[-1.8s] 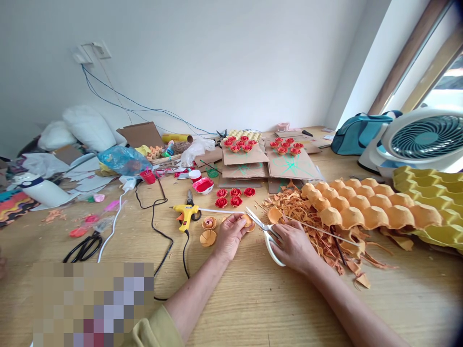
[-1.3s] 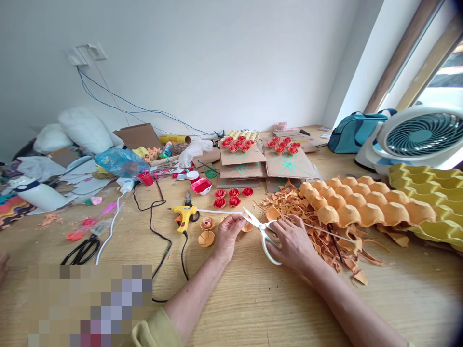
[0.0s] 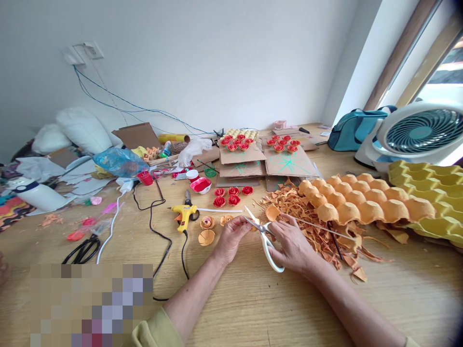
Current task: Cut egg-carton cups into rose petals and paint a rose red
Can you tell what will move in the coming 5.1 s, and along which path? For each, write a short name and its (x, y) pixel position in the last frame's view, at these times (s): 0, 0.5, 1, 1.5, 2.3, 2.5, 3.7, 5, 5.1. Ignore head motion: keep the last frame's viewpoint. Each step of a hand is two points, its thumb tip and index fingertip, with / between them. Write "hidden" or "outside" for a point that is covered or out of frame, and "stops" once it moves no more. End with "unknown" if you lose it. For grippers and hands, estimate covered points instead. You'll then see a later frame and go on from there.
white-handled scissors: (263, 232) (264, 235) (264, 234) (264, 234) (266, 236) (266, 230) (278, 213) (270, 227) (269, 228)
orange egg-carton cup: (245, 223) (244, 223) (243, 223) (241, 222) (241, 224) (245, 222) (259, 234) (251, 207) (252, 207)
left hand: (252, 224)/(254, 223) (252, 224)/(254, 224) (252, 224)/(253, 223) (253, 223)/(254, 224) (251, 227)/(251, 227) (251, 223)/(250, 225) (269, 249)/(265, 223) (254, 212)/(250, 212) (255, 212)/(250, 213)
right hand: (266, 243)/(272, 243) (266, 244)/(273, 247) (267, 242)/(274, 244) (268, 242)/(270, 238) (266, 243)/(276, 248) (265, 236)/(277, 244) (266, 232)/(269, 224) (265, 234)/(268, 239) (265, 235)/(268, 240)

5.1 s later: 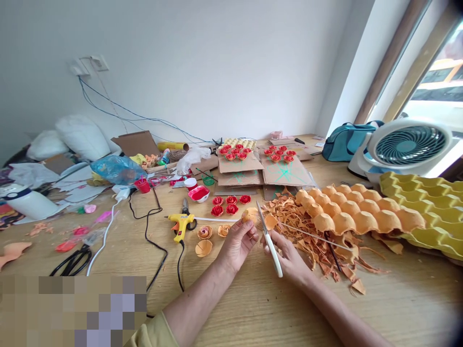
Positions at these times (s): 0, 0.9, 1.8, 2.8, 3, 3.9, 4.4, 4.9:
white-handled scissors: (268, 238) (267, 243) (269, 244) (269, 244) (268, 244) (288, 224) (283, 221) (264, 236)
orange egg-carton cup: (250, 217) (248, 219) (252, 221) (249, 218) (248, 218) (264, 231) (259, 235) (242, 224)
left hand: (253, 222)/(249, 223) (256, 224)/(253, 224) (261, 229)/(259, 231) (258, 226)/(254, 225) (258, 226)/(255, 221) (272, 242)/(270, 234) (267, 237)/(263, 235) (253, 222)/(251, 220)
right hand: (263, 245)/(267, 251) (262, 251)/(266, 257) (265, 251)/(268, 255) (264, 251)/(269, 258) (263, 250)/(271, 259) (272, 236)/(275, 229) (270, 234)/(274, 232) (266, 245)/(273, 249)

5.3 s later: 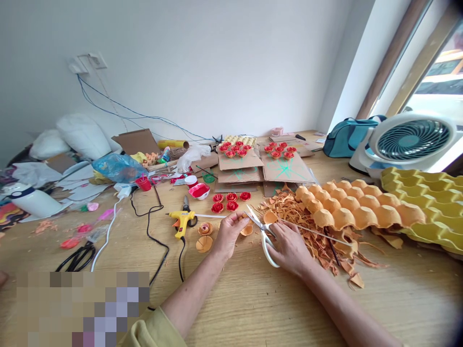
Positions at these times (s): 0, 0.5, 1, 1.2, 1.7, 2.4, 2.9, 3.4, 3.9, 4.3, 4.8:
white-handled scissors: (263, 232) (265, 234) (265, 235) (265, 236) (266, 237) (266, 237) (265, 238) (266, 232) (277, 219) (282, 217) (284, 220)
orange egg-carton cup: (242, 221) (247, 223) (249, 224) (249, 224) (250, 224) (244, 225) (243, 223) (246, 224) (254, 237) (259, 235) (260, 227)
left hand: (251, 218)/(250, 216) (258, 224)/(259, 222) (259, 224)/(260, 223) (259, 225)/(260, 223) (259, 226)/(260, 223) (256, 226)/(257, 227) (253, 226)/(258, 226) (253, 225)/(253, 224) (262, 243)/(259, 232) (267, 249)/(267, 225) (268, 237)/(262, 217)
right hand: (266, 240)/(271, 241) (264, 242)/(269, 241) (264, 244)/(269, 240) (265, 244)/(270, 243) (266, 245)/(272, 246) (267, 246)/(272, 246) (266, 246)/(271, 247) (267, 237)/(277, 246) (265, 237)/(267, 228) (270, 233)/(271, 225) (268, 233)/(271, 224)

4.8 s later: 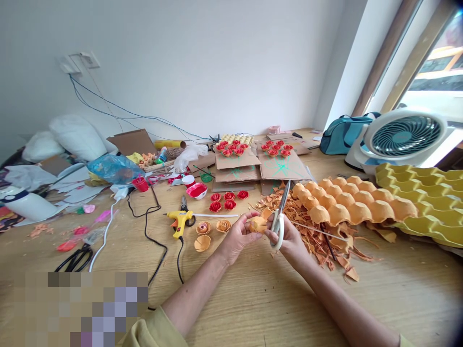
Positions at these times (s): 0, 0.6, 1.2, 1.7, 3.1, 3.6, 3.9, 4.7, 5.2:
white-handled scissors: (280, 217) (263, 232) (262, 234) (262, 235) (265, 235) (265, 235) (266, 236) (283, 217) (275, 222)
orange egg-carton cup: (257, 225) (244, 213) (245, 214) (247, 216) (246, 214) (244, 212) (242, 212) (256, 220) (257, 232)
left hand: (264, 234)/(259, 215) (251, 219)/(243, 205) (251, 220)/(245, 208) (256, 223)/(246, 210) (254, 221)/(244, 208) (250, 218)/(239, 204) (249, 218)/(241, 203) (264, 231)/(256, 210) (261, 229)/(260, 220)
right hand: (265, 231)/(268, 222) (257, 240)/(263, 244) (257, 243)/(261, 249) (259, 245)/(260, 248) (261, 242)/(264, 248) (261, 242)/(266, 249) (261, 243)/(268, 249) (267, 229)/(270, 222) (261, 237)/(267, 233)

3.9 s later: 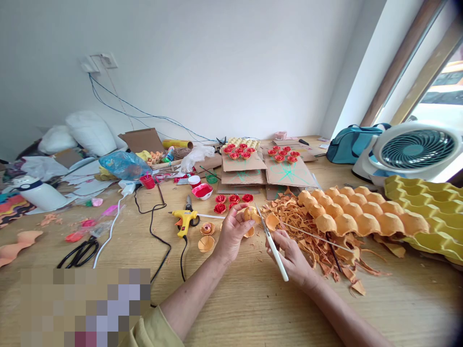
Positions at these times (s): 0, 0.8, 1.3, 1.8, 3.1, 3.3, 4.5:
white-handled scissors: (271, 241) (289, 223) (281, 228) (274, 240) (265, 234) (265, 234) (268, 240)
orange egg-carton cup: (249, 215) (262, 224) (262, 236) (256, 227) (241, 217) (241, 217) (250, 224)
left hand: (255, 221)/(247, 206) (269, 235)/(262, 214) (267, 233)/(266, 225) (259, 227)/(260, 215) (248, 215)/(246, 213) (249, 216)/(246, 215) (259, 224)/(258, 222)
right hand: (266, 248)/(272, 255) (273, 234)/(275, 227) (266, 241)/(272, 238) (277, 237)/(270, 255) (267, 243)/(271, 245) (268, 243)/(272, 245) (267, 246)/(272, 249)

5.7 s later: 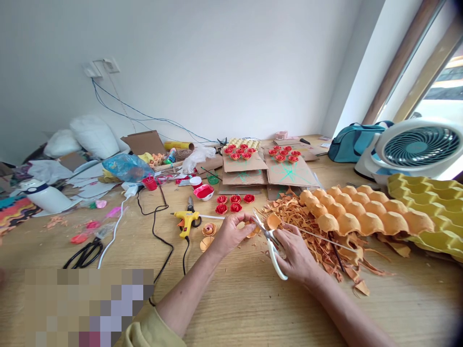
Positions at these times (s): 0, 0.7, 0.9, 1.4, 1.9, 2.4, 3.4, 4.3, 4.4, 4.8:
white-handled scissors: (270, 241) (270, 242) (270, 242) (279, 222) (287, 220) (286, 224) (269, 239) (271, 242) stops
orange egg-carton cup: (248, 223) (247, 217) (247, 218) (256, 235) (264, 235) (265, 227) (251, 216) (256, 221) stops
left hand: (257, 224)/(258, 224) (257, 224)/(249, 214) (257, 225)/(249, 213) (266, 239)/(263, 220) (271, 250)/(271, 221) (272, 236)/(264, 219) (259, 222)/(249, 209) (263, 227)/(252, 214) stops
right hand: (270, 248)/(275, 250) (269, 249)/(279, 257) (267, 247)/(276, 256) (270, 238)/(269, 230) (274, 235)/(276, 226) (271, 237)/(275, 231) (264, 245)/(268, 253) (266, 248)/(267, 251) (267, 249)/(268, 252) (268, 249)/(271, 255)

